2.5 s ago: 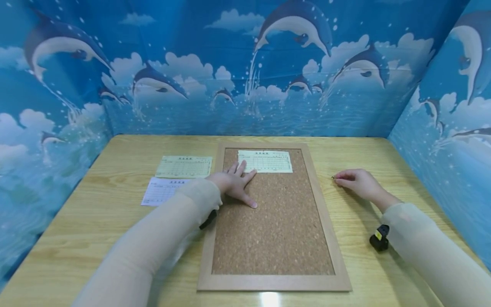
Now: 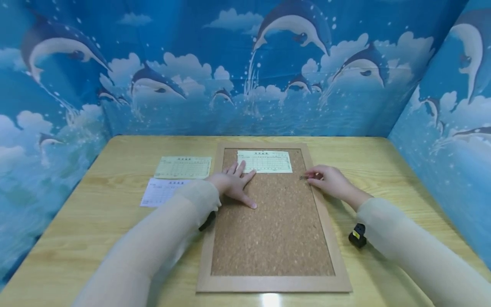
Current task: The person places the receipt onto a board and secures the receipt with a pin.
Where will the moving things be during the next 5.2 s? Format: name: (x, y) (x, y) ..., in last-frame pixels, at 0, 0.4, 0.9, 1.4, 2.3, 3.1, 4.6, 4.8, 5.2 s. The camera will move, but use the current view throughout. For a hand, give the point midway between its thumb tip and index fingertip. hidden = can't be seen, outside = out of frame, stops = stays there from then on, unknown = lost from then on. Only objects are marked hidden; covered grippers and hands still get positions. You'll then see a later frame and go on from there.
small metal pin: (303, 177) (302, 176) (300, 176) (297, 174) (300, 176) hidden (301, 183) stops
right hand: (305, 177) (300, 177) (302, 180) (298, 177) (300, 173) (294, 182) (301, 186) (301, 186) (298, 187)

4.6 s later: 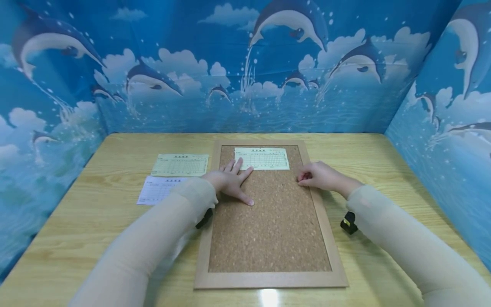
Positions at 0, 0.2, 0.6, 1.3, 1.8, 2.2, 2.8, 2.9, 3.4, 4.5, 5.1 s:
small metal pin: (298, 180) (297, 181) (296, 183) (295, 181) (294, 176) (294, 172) (286, 167) (284, 167) (277, 157) (272, 148) (264, 145)
right hand: (298, 183) (298, 183) (295, 184) (294, 184) (293, 177) (293, 170) (286, 166) (284, 165) (278, 156) (271, 146) (263, 143)

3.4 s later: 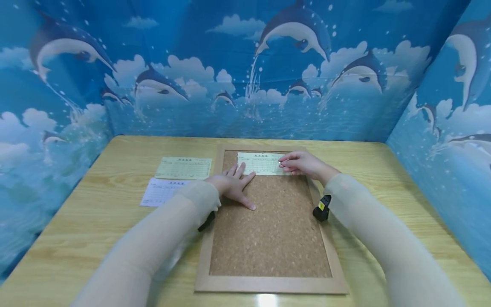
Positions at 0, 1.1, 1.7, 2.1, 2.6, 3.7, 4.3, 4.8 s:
small metal pin: (280, 162) (275, 153) (267, 150) (264, 150) (262, 152) stops
right hand: (281, 161) (274, 151) (266, 148) (263, 148) (261, 151) (261, 152) (263, 151) (265, 156)

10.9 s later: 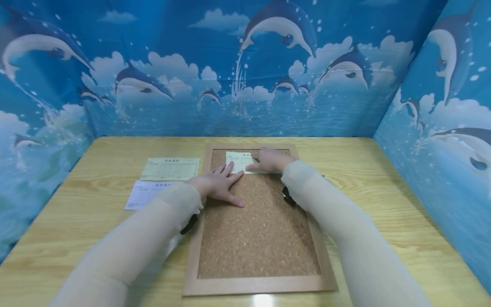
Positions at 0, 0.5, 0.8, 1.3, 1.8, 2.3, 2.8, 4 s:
right hand: (246, 161) (246, 161) (247, 159) (252, 164) (256, 183) (248, 193) (232, 196) (208, 203)

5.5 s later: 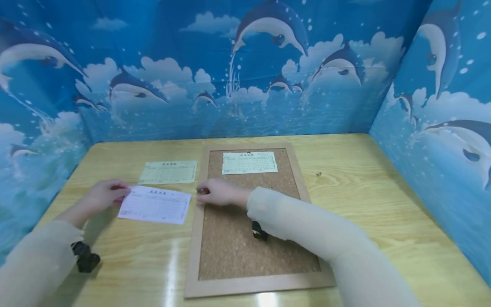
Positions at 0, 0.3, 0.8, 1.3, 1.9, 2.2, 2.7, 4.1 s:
pale lavender paper receipt: (155, 205) (151, 197) (157, 192) (166, 196) (181, 194) (187, 196) (199, 195) (229, 191)
left hand: (129, 191) (122, 186) (126, 184) (134, 191) (147, 191) (154, 192) (166, 190) (197, 188)
right hand: (196, 199) (191, 190) (188, 193) (197, 192) (211, 191) (218, 193) (230, 192) (257, 188)

